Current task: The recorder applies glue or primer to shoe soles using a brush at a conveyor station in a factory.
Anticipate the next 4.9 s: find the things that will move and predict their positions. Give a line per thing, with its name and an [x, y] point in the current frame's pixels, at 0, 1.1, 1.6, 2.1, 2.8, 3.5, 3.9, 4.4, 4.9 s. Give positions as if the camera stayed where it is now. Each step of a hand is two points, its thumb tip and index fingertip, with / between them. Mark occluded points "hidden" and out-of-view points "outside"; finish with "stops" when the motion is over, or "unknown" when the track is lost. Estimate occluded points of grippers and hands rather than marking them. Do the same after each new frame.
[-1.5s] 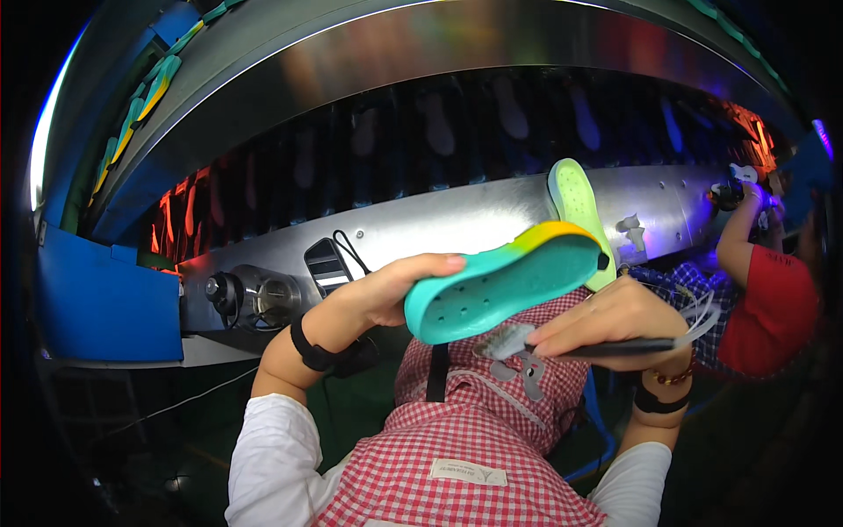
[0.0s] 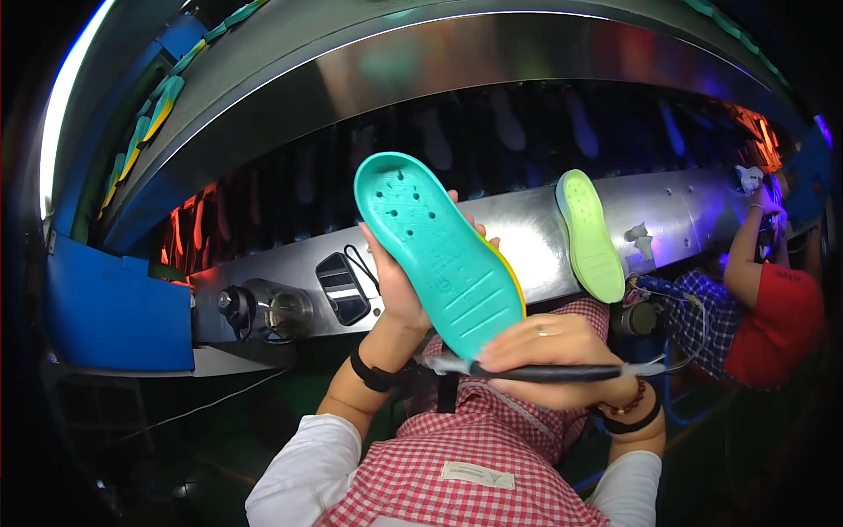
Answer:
black-handled glue brush with tube: [540, 373] [543, 322] [557, 358] [573, 346] [547, 293] [564, 299] [594, 263] [597, 271] [577, 279]
teal and yellow shoe sole: [441, 257] [457, 182] [499, 215] [510, 301] [517, 253] [469, 217] [180, 73] [176, 91] [176, 91]
teal and yellow shoe sole: hidden hidden hidden hidden hidden outside outside outside [409, 253]
left hand: [361, 223]/[457, 190] [390, 216]/[462, 191] [434, 209]/[495, 214] [492, 278]/[511, 280] [462, 243]/[496, 235] [404, 225]/[442, 199] [177, 87]/[206, 65] [328, 9]/[312, 9] [367, 240]/[438, 231]
right hand: [505, 364]/[495, 347] [517, 338]/[506, 313] [522, 374]/[506, 359] [561, 349]/[543, 343] [540, 313]/[524, 293] [567, 303]/[554, 279] [599, 268]/[587, 251] [596, 274]/[588, 252] [574, 286]/[567, 266]

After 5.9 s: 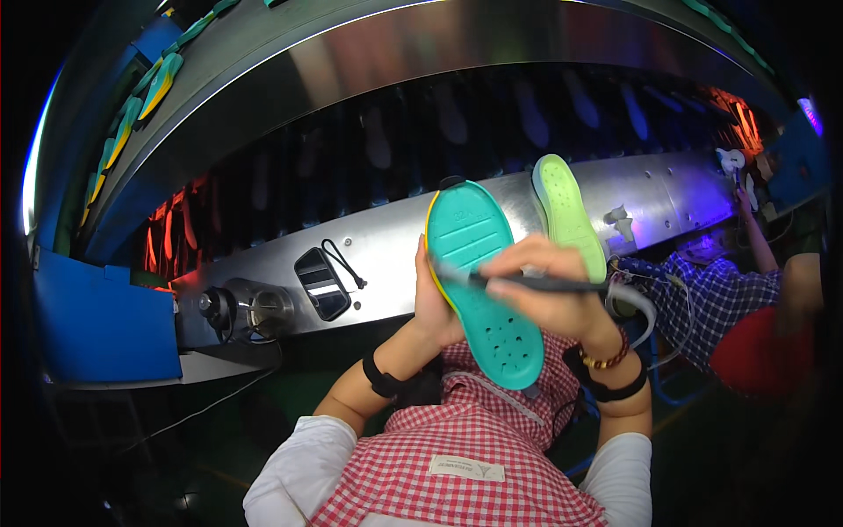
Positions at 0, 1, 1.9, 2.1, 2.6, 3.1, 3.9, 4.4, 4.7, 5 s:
black-handled glue brush with tube: [520, 281] [552, 321] [533, 341] [545, 332] [582, 323] [533, 302] [530, 299] [518, 280] [508, 293] [515, 305]
teal and yellow shoe sole: [482, 283] [387, 230] [508, 236] [503, 277] [477, 272] [445, 268] [402, 242] [427, 193] [423, 176] [431, 168]
left hand: [414, 239]/[483, 228] [299, 223]/[395, 176] [434, 242]/[480, 247] [457, 261]/[488, 276] [412, 252]/[455, 264] [374, 209]/[458, 205] [314, 218]/[400, 179] [360, 214]/[431, 180] [364, 208]/[426, 177] [368, 205]/[424, 176]
right hand: [502, 292]/[495, 271] [518, 341]/[511, 322] [511, 358]/[497, 341] [535, 353]/[520, 339] [551, 333]/[542, 317] [522, 318]/[512, 298] [511, 322]/[504, 299] [509, 298]/[500, 277] [496, 309]/[484, 283] [504, 315]/[488, 293]

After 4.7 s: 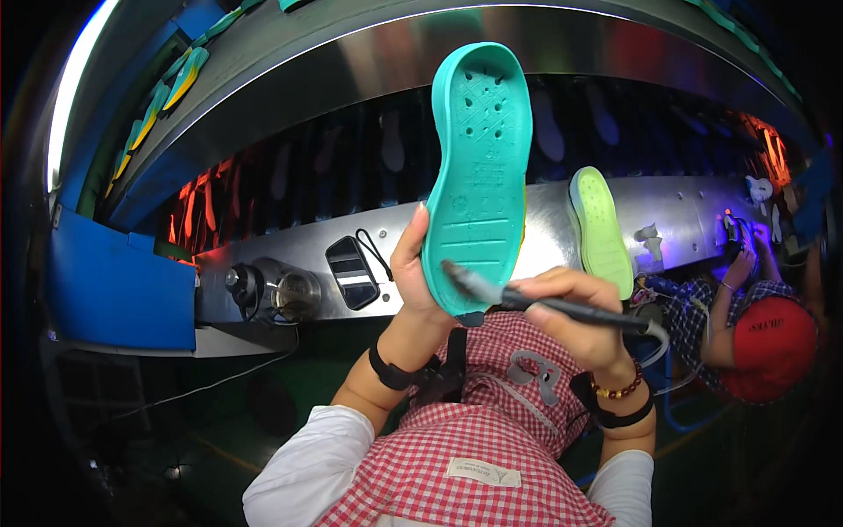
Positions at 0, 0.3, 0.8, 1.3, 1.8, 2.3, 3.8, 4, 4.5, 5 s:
black-handled glue brush with tube: [547, 304] [552, 316] [563, 334] [599, 331] [600, 314] [601, 224] [621, 211] [617, 204] [623, 216] [634, 229]
teal and yellow shoe sole: [477, 182] [486, 175] [542, 255] [529, 293] [503, 259] [520, 247] [204, 56] stops
left hand: [412, 206]/[476, 182] [417, 204]/[474, 181] [496, 228]/[538, 235] [514, 261]/[533, 277] [480, 237]/[506, 243] [481, 225]/[517, 233] [290, 4]/outside [288, 7]/outside [301, 2]/outside outside
right hand: [533, 318]/[525, 292] [540, 324]/[528, 302] [550, 351]/[531, 337] [579, 348]/[555, 340] [579, 332]/[565, 309] [580, 225]/[580, 204] [620, 211]/[613, 205] [615, 206]/[609, 199] [623, 216]/[613, 207] [635, 229]/[626, 218]

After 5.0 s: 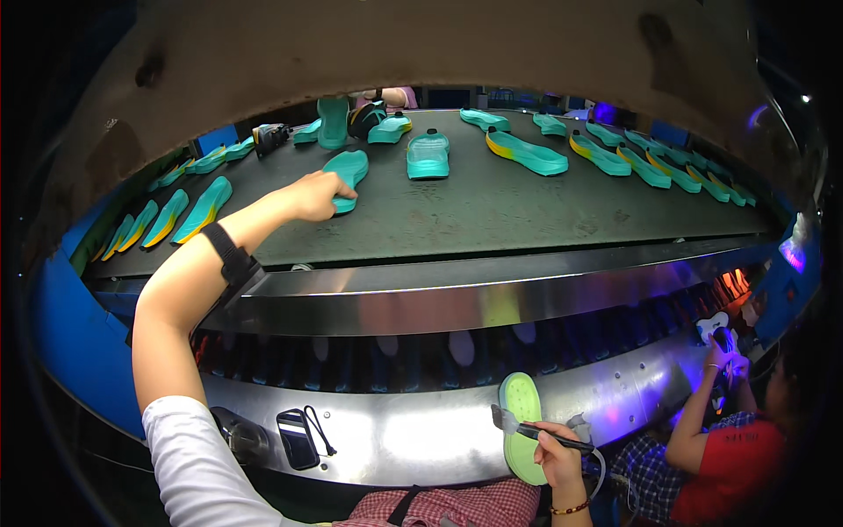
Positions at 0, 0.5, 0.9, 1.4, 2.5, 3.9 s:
black-handled glue brush with tube: [543, 433] [549, 439] [533, 439] [519, 463] [440, 506] [467, 501]
teal and yellow shoe sole: [342, 178] [383, 161] [384, 234] [398, 458] [398, 447] [360, 433]
left hand: [330, 209]/[355, 192] [389, 192]/[418, 174] [363, 262]/[351, 248] [368, 442]/[420, 447] [362, 424]/[414, 427] [300, 415]/[369, 402]
right hand: [542, 435]/[536, 425] [549, 440]/[543, 430] [525, 443]/[528, 426] [512, 467]/[515, 452] [422, 504]/[418, 494] [444, 517]/[439, 506]

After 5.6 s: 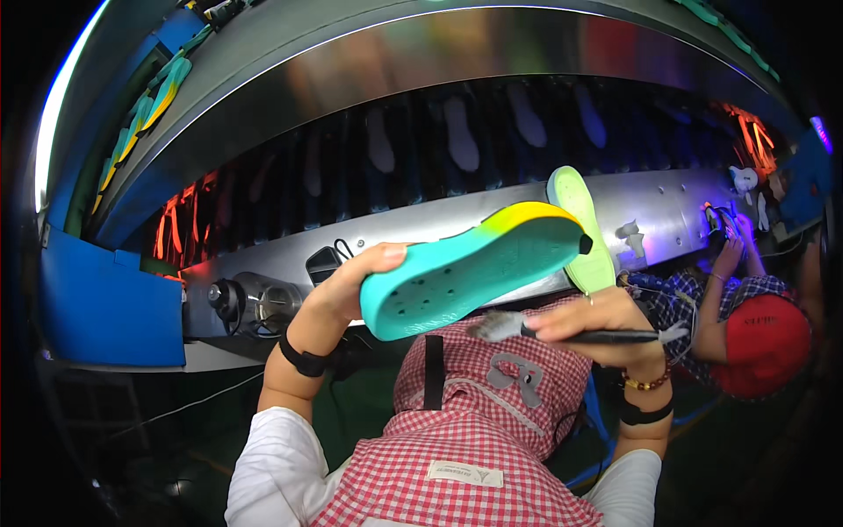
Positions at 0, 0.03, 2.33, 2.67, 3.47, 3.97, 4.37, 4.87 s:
black-handled glue brush with tube: [573, 333] [574, 337] [543, 285] [530, 325] [570, 303] [589, 215] [596, 269] [590, 271]
teal and yellow shoe sole: [474, 270] [472, 269] [465, 164] [477, 166] [488, 278] [487, 254] [287, 118] [177, 68]
left hand: [399, 247]/[444, 251] [396, 247]/[440, 250] [394, 201]/[462, 183] [405, 192]/[468, 185] [458, 262]/[480, 264] [446, 239]/[485, 246] [224, 160]/[286, 122] outside
right hand: [553, 351]/[547, 338] [554, 356]/[547, 346] [531, 306]/[520, 275] [512, 346]/[499, 325] [563, 318]/[544, 305] [569, 219]/[565, 202] [606, 293]/[595, 263] [578, 286]/[581, 256]

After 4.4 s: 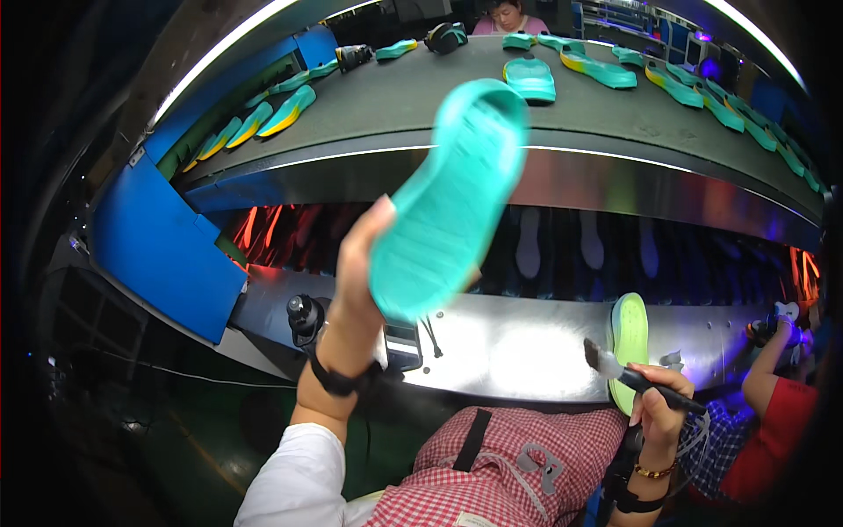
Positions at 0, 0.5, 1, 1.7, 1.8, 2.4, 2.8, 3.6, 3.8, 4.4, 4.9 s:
black-handled glue brush with tube: [639, 381] [632, 384] [636, 383] [592, 348] [559, 369] [570, 417] [575, 407] [591, 401] [576, 427] [585, 383] [583, 439]
teal and yellow shoe sole: [450, 200] [338, 98] stops
teal and yellow shoe sole: [529, 79] [529, 79] [481, 152] [538, 380] [538, 374] [523, 370] [490, 326] [487, 308] [491, 309] [540, 284] [583, 338]
left hand: [384, 208]/[442, 200] [542, 107]/[511, 77] [430, 200]/[449, 180] [507, 339]/[561, 353] [503, 333]/[552, 339] [491, 321]/[552, 333] [438, 302]/[524, 298] [433, 281]/[513, 277] [439, 278]/[518, 277] [488, 303]/[554, 299] [527, 326]/[562, 344]
right hand: [642, 400]/[639, 376] [620, 394]/[629, 371] [629, 393]/[631, 373] [570, 351]/[573, 337] [550, 366]/[554, 350] [552, 413]/[548, 394] [550, 424]/[551, 404] [561, 421]/[562, 399] [554, 427]/[551, 408] [572, 395]/[567, 376] [561, 448]/[556, 433]

